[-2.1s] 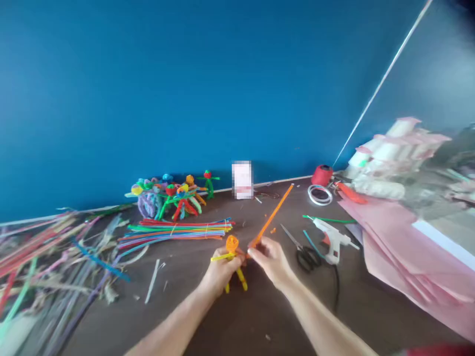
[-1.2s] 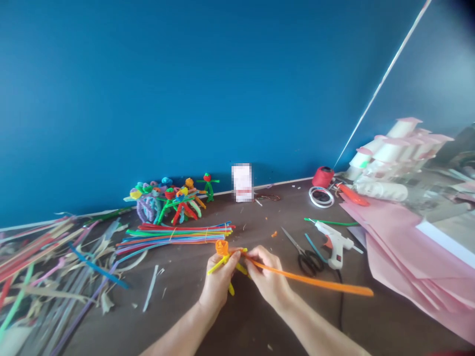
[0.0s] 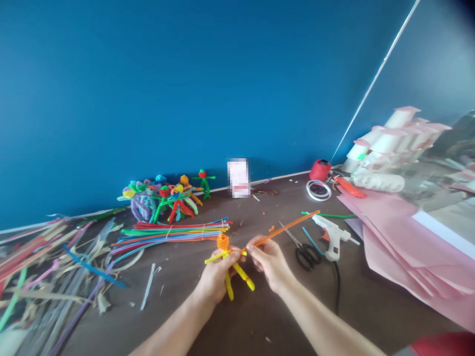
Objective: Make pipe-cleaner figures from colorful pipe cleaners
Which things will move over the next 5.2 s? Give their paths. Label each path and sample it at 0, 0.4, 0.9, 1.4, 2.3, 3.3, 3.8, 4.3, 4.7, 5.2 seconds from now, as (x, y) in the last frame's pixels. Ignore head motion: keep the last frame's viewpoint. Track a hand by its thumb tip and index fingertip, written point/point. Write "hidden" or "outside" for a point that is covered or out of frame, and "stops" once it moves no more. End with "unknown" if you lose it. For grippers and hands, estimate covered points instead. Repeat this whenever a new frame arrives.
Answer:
orange pipe cleaner: (285, 228) (305, 269) (308, 272) (285, 235) (289, 244) (284, 229) (284, 232) (290, 246) (294, 232) (286, 226)
left hand: (238, 252)/(237, 252) (237, 248)/(236, 247) (240, 252)/(239, 252) (236, 249)/(235, 250) (238, 247)/(237, 246) (243, 257)/(239, 255) (238, 249)/(235, 248) (239, 249)/(237, 249) (245, 260)/(242, 258) (244, 259)/(241, 255)
right hand: (248, 245)/(251, 249) (245, 254)/(244, 263) (246, 254)/(246, 264) (246, 246)/(249, 253) (243, 253)/(244, 265) (247, 245)/(249, 255) (246, 251)/(250, 263) (244, 255)/(243, 266) (250, 246)/(248, 259) (249, 245)/(252, 259)

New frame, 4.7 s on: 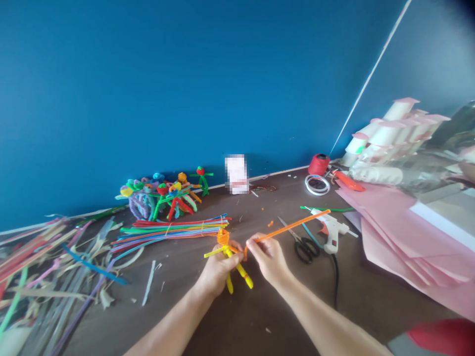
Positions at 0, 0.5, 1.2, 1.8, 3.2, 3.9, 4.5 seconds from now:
orange pipe cleaner: (292, 225) (284, 220) (277, 217) (274, 221) (275, 218) (282, 226) (280, 228)
left hand: (244, 255)/(241, 253) (243, 253)/(240, 250) (241, 251)/(239, 249) (239, 246)/(238, 245) (245, 255)/(247, 256) (241, 252)/(244, 249) (242, 252)/(244, 250)

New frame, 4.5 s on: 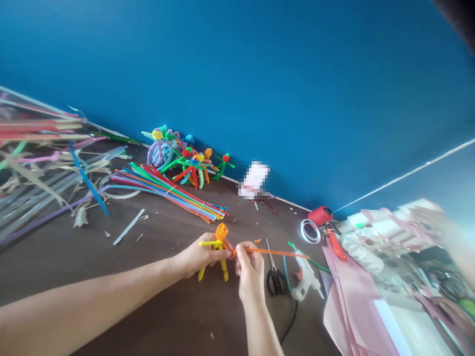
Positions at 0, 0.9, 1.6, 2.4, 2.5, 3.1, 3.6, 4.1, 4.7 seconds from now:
orange pipe cleaner: (275, 252) (266, 277) (277, 249) (281, 238) (277, 246) (281, 248) (269, 257) (282, 250) (284, 244)
left hand: (233, 252)/(233, 251) (229, 245)/(227, 244) (232, 249)/(230, 246) (231, 239)/(230, 249) (231, 237)/(230, 248) (230, 239)/(231, 247) (233, 249)/(234, 243) (232, 245)/(232, 249) (232, 244)/(231, 255)
right hand: (240, 245)/(238, 251) (232, 252)/(231, 250) (237, 249)/(235, 248) (243, 246)/(240, 247) (244, 245)/(241, 243) (237, 248)/(239, 243) (237, 247)/(239, 246) (240, 248)/(238, 245) (242, 248)/(238, 247)

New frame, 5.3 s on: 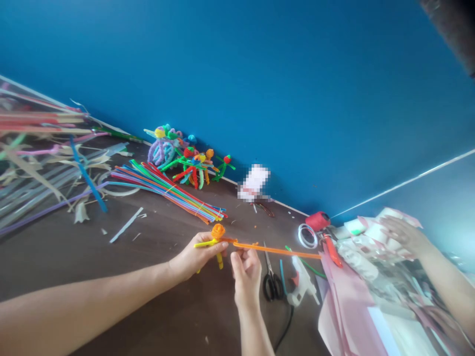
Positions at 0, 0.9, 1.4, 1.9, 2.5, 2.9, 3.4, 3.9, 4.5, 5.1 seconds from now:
yellow and orange pipe-cleaner figure: (217, 242) (218, 247) (218, 245) (229, 248) (217, 255) (215, 250) (213, 250) (213, 246) (216, 250) (219, 256)
orange pipe cleaner: (278, 250) (272, 265) (278, 264) (281, 254) (258, 229) (260, 225) (262, 234) (256, 218) (250, 214) (249, 216)
black-handled scissors: (270, 273) (270, 273) (270, 273) (270, 273) (270, 273) (271, 274) (272, 277) (249, 271) (239, 257) (238, 258)
left hand: (229, 244)/(229, 248) (230, 250)/(230, 254) (231, 250)/(233, 248) (223, 247)/(233, 239) (233, 252)/(233, 244) (228, 245)/(228, 238) (227, 245)/(228, 239) (222, 239)/(227, 239) (224, 243)/(228, 242) (228, 251)/(228, 244)
right hand: (234, 252)/(235, 248) (236, 251)/(234, 251) (236, 251)/(233, 248) (247, 246)/(245, 245) (238, 251)/(235, 250) (278, 292)/(279, 290) (278, 296)/(278, 299) (252, 292)/(261, 290) (243, 279)/(249, 273) (240, 280)/(246, 273)

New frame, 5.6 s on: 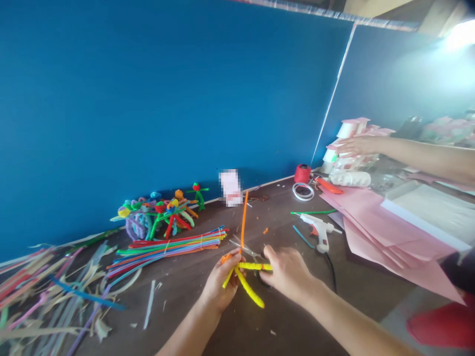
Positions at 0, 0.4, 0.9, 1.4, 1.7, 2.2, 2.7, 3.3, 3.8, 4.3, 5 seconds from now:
yellow and orange pipe-cleaner figure: (237, 266) (237, 266) (236, 266) (237, 274) (237, 273) (233, 269) (234, 269) (235, 268) (236, 270) (241, 239) (232, 247)
black-handled scissors: (254, 254) (254, 255) (270, 243) (272, 248) (262, 254) (236, 267) stops
left hand: (240, 255)/(239, 250) (240, 255)/(240, 250) (240, 255)/(240, 251) (245, 262)/(244, 260) (243, 261)/(244, 258) (238, 255)/(240, 258) (240, 255)/(241, 259) (241, 257)/(241, 260) (242, 256)/(242, 259) (227, 251)/(234, 240) (230, 248)/(235, 258)
right hand: (266, 271)/(267, 257) (265, 271)/(266, 256) (277, 255)/(282, 249) (289, 262)/(289, 249) (257, 254)/(251, 254) (245, 255)/(242, 255) (247, 255)/(245, 257) (247, 254)/(246, 257) (249, 254)/(248, 257) (253, 237)/(254, 238) (259, 225)/(260, 223)

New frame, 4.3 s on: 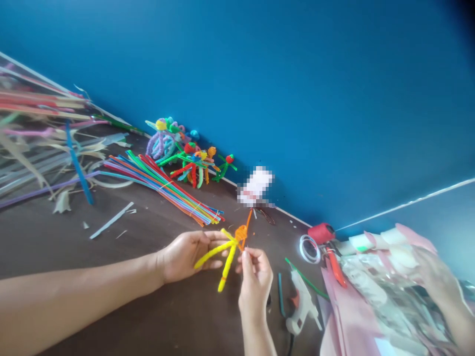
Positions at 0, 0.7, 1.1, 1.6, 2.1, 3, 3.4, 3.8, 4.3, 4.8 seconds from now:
yellow and orange pipe-cleaner figure: (235, 243) (223, 245) (221, 245) (223, 248) (224, 249) (225, 254) (227, 254) (227, 256) (246, 243) (233, 241)
orange pipe cleaner: (249, 220) (249, 220) (245, 229) (275, 235) (257, 227) (234, 231) (241, 311) (237, 310) (229, 308) (221, 309)
left hand: (216, 244)/(229, 239) (222, 245)/(217, 257) (220, 242)/(216, 253) (221, 247)/(216, 259) (224, 249)/(218, 261) (225, 255)/(222, 266) (225, 254)/(226, 249) (224, 255)/(226, 250) (218, 250)/(234, 254) (222, 245)/(227, 253)
right hand: (246, 252)/(245, 253) (258, 245)/(258, 243) (243, 242)/(244, 252) (268, 239)/(264, 246) (257, 246)/(258, 239) (243, 234)/(239, 233) (236, 253)/(233, 256) (235, 254)/(230, 255) (255, 241)/(246, 247) (240, 244)/(231, 253)

